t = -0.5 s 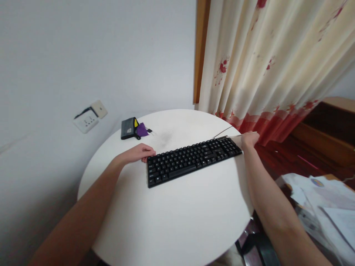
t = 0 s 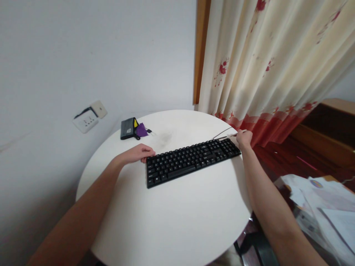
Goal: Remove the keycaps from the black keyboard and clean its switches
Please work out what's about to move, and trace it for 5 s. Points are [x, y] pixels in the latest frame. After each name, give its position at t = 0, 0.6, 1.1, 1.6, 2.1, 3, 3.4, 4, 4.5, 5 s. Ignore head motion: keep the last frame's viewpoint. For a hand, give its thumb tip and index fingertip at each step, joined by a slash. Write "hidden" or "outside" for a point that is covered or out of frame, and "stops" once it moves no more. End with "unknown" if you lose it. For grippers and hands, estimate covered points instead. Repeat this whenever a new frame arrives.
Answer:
thin white cleaning brush: [229, 138] [219, 139] [196, 146] [171, 154] [166, 152] [158, 164] [168, 160] [170, 159] [182, 155] [179, 156]

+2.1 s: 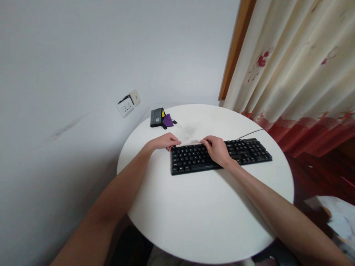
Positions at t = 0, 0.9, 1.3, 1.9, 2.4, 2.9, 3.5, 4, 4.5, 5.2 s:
thin white cleaning brush: [192, 143] [184, 153] [193, 151] [196, 150] [206, 149] [204, 149] [208, 149] [211, 148] [207, 149] [206, 149]
right hand: [203, 141]/[202, 145] [194, 150]/[195, 154] [203, 148]/[205, 151] [204, 146]/[210, 150] [214, 146]/[219, 149] [211, 145]/[217, 148] [215, 145]/[220, 148] [218, 145]/[224, 149] [214, 145]/[220, 148] [214, 146]/[219, 149]

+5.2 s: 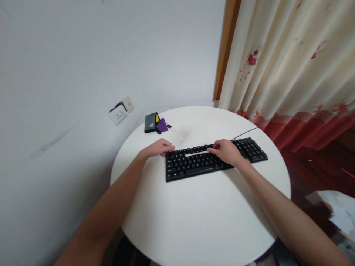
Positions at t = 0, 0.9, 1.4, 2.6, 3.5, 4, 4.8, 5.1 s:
thin white cleaning brush: [201, 153] [201, 153] [200, 153] [201, 153] [201, 154] [214, 151] [231, 145] [232, 142]
right hand: [209, 149]/[215, 152] [209, 150]/[214, 153] [208, 150]/[214, 153] [208, 150]/[215, 153] [208, 150]/[215, 153] [220, 148]/[228, 150] [236, 141]/[241, 139] [235, 136]/[237, 137]

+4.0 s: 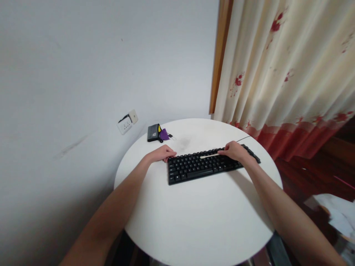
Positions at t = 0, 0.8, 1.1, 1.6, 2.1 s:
thin white cleaning brush: [213, 155] [228, 149] [228, 147] [236, 146] [255, 144]
right hand: [218, 152]/[225, 154] [231, 145]/[236, 144] [230, 141]/[232, 142] [241, 140]/[241, 143] [262, 137]/[261, 139]

